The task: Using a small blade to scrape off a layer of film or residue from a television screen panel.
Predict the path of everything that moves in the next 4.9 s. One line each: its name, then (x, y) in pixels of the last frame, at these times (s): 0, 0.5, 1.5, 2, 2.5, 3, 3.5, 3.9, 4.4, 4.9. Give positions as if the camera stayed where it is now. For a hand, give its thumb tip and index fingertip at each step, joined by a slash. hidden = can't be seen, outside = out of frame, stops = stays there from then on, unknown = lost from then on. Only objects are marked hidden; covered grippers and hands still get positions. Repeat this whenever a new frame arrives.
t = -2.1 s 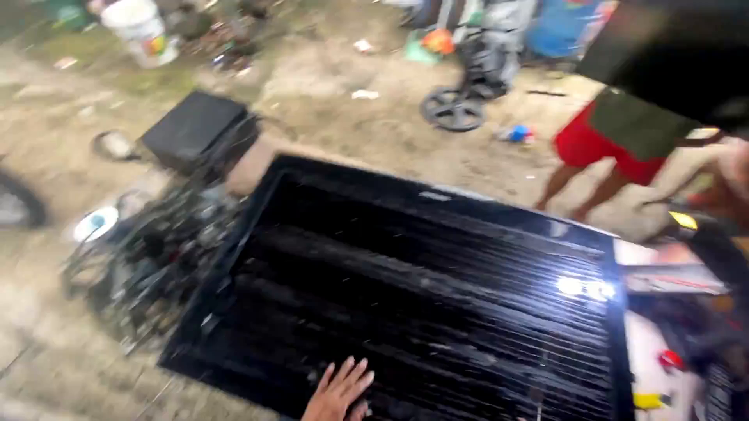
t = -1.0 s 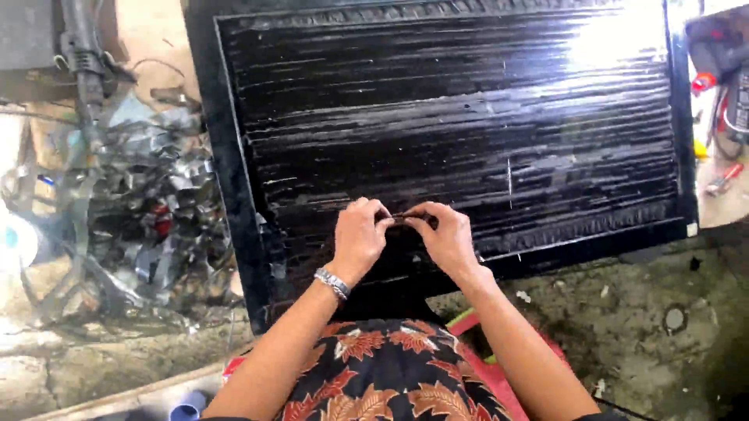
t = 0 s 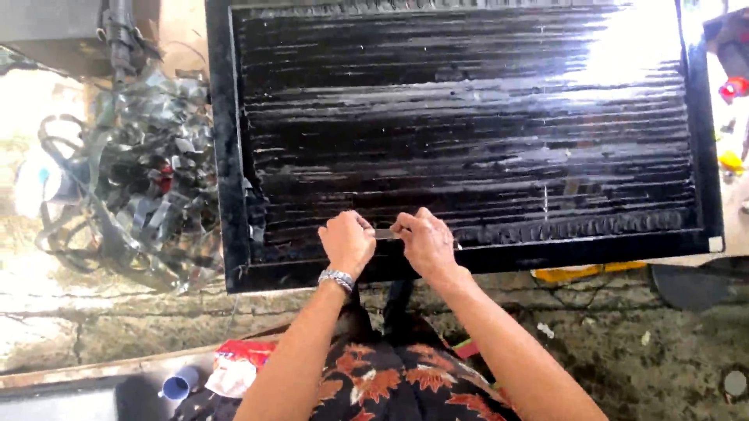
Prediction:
small metal blade: (385, 234) (386, 241) (391, 248) (412, 253) (436, 264) (369, 235) (371, 234) (370, 235) (370, 243) (384, 250)
left hand: (370, 233)/(369, 236) (368, 239)/(372, 243) (388, 256)/(386, 244) (386, 253)/(386, 254) (234, 271)/(233, 269) (325, 219)/(323, 201) (361, 230)/(358, 230) (365, 231)/(363, 232) (369, 242)/(363, 240) (370, 253)/(372, 249)
right hand: (403, 235)/(398, 236) (404, 241)/(399, 242) (406, 246)/(403, 247) (441, 255)/(433, 254) (459, 271)/(456, 269) (391, 233)/(388, 228) (384, 232)/(380, 226) (388, 236)/(381, 235) (388, 244)/(382, 244) (403, 252)/(394, 252)

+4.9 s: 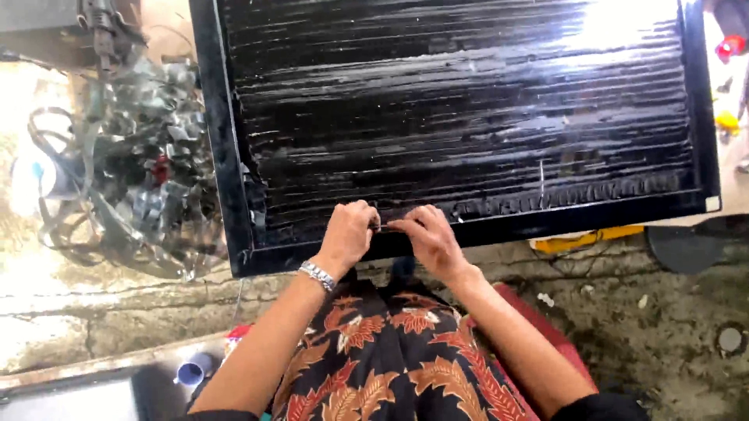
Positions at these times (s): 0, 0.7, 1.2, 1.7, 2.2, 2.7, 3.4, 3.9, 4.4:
small metal blade: (385, 226) (378, 215) (362, 210) (358, 211) (357, 217) (356, 216) (409, 193) (416, 184) (417, 181)
left hand: (371, 230)/(373, 226) (188, 219)/(192, 209) (351, 207)/(347, 205) (349, 207)/(344, 210) (348, 217)/(345, 217) (353, 230)/(345, 222) (362, 232)/(358, 233) (359, 240)/(360, 243) unknown
right hand: (404, 226)/(396, 226) (398, 220)/(395, 215) (371, 209)/(368, 202) (373, 212)/(368, 208) (372, 217)/(368, 217) (374, 218)/(371, 222) (422, 203)/(423, 202) (436, 198)/(428, 204) (428, 194)/(430, 190)

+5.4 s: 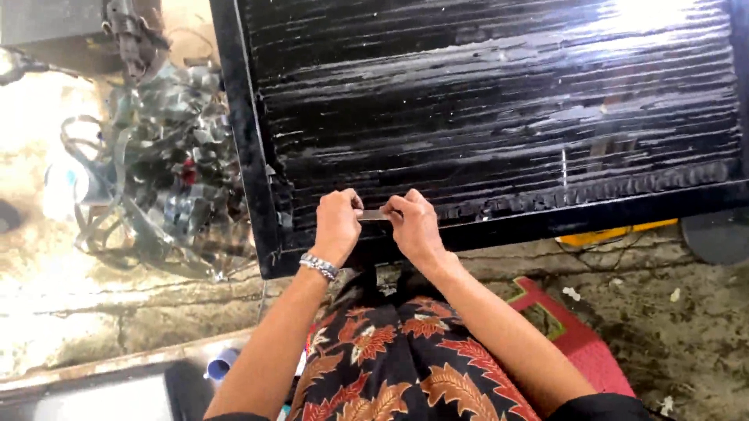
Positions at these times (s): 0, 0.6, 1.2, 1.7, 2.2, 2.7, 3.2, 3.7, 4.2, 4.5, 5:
small metal blade: (373, 215) (372, 220) (389, 232) (422, 205) (378, 210) (352, 206) (366, 196) (315, 190) (331, 207) (328, 214) (329, 207)
left hand: (362, 209)/(363, 209) (368, 220)/(365, 221) (372, 229)/(377, 228) (368, 235)/(372, 236) (225, 211)/(224, 206) (315, 192)/(311, 184) (354, 192)/(349, 170) (227, 178)/(211, 152) (288, 229)/(284, 222) (265, 215)/(261, 211) (311, 201)/(313, 192)
right hand: (389, 214)/(387, 212) (392, 221)/(388, 223) (419, 230)/(405, 231) (442, 214)/(440, 212) (398, 216)/(396, 211) (371, 208)/(370, 204) (380, 202)/(380, 195) (334, 194)/(331, 187) (350, 215)/(349, 207) (344, 220)/(344, 213) (349, 205)/(346, 200)

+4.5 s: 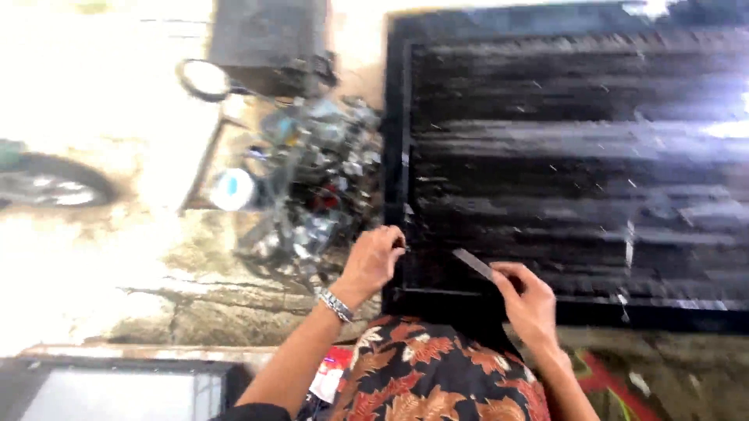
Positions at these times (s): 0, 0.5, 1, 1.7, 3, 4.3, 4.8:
small metal blade: (475, 264) (481, 259) (487, 268) (496, 266) (494, 260) (489, 266) (490, 272)
left hand: (403, 251)/(400, 247) (466, 250)/(467, 242) (480, 263)/(478, 262) (491, 263)/(488, 265) (483, 256)/(485, 255) (483, 261)/(477, 261) (475, 267)/(472, 266)
right hand: (494, 275)/(491, 266) (501, 261)/(497, 255) (498, 272)/(496, 265) (508, 268)/(506, 265) (508, 263)/(505, 258) (510, 272)/(507, 271) (512, 279)/(511, 277)

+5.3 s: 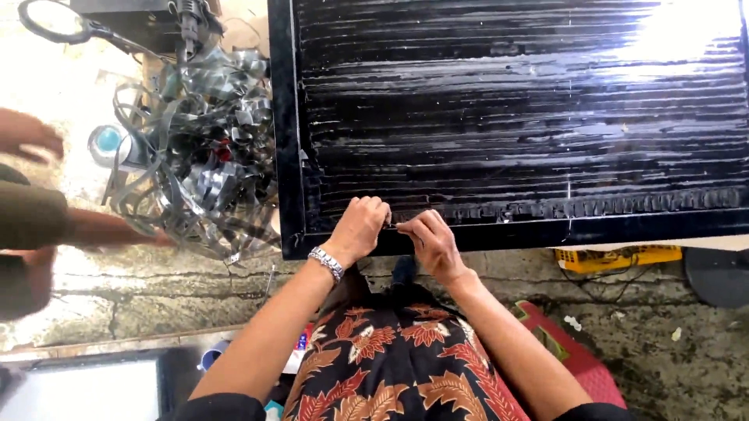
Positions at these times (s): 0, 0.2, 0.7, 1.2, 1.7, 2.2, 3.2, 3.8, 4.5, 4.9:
small metal blade: (396, 227) (397, 223) (398, 231) (395, 233) (398, 225) (379, 238) (371, 205) (371, 200) (373, 205) (373, 206)
left hand: (376, 228)/(382, 221) (373, 232)/(383, 219) (382, 233)/(387, 232) (375, 231)/(386, 232) (381, 225)/(387, 228) (360, 236)/(371, 238) (367, 203)/(362, 200) (358, 203)/(360, 206) (363, 205)/(362, 202) (364, 206)/(363, 203)
right hand: (403, 228)/(398, 228) (406, 224)/(400, 224) (403, 232)/(398, 231) (401, 234)/(400, 229) (403, 228)/(402, 222) (384, 239)/(384, 238) (381, 205)/(380, 202) outside (387, 203)/(386, 197) (385, 207)/(382, 202)

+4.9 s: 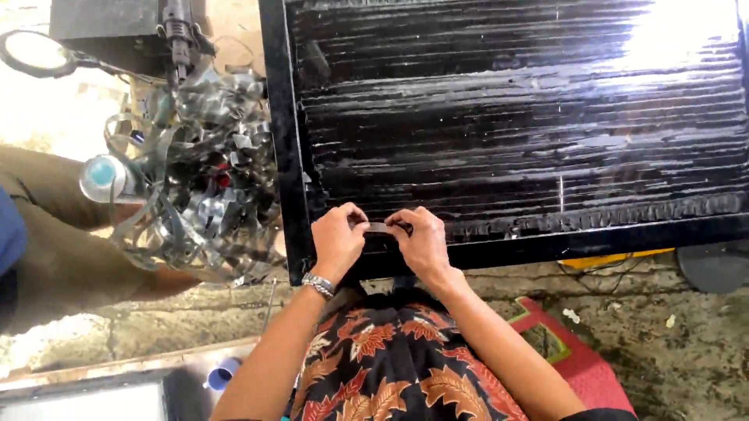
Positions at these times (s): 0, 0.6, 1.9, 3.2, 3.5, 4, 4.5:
small metal blade: (378, 227) (377, 233) (387, 245) (346, 210) (357, 232) stops
left hand: (369, 227)/(368, 224) (377, 231)/(366, 232) (373, 248)/(376, 245) (325, 240)/(319, 236) (259, 207)/(255, 202) (354, 228)/(350, 227) (356, 235)/(352, 233)
right hand: (391, 228)/(388, 223) (396, 234)/(390, 233) (403, 244)/(397, 243) (369, 218)/(369, 216) (377, 232)/(374, 228) (372, 230)/(372, 225) (376, 234)/(375, 234)

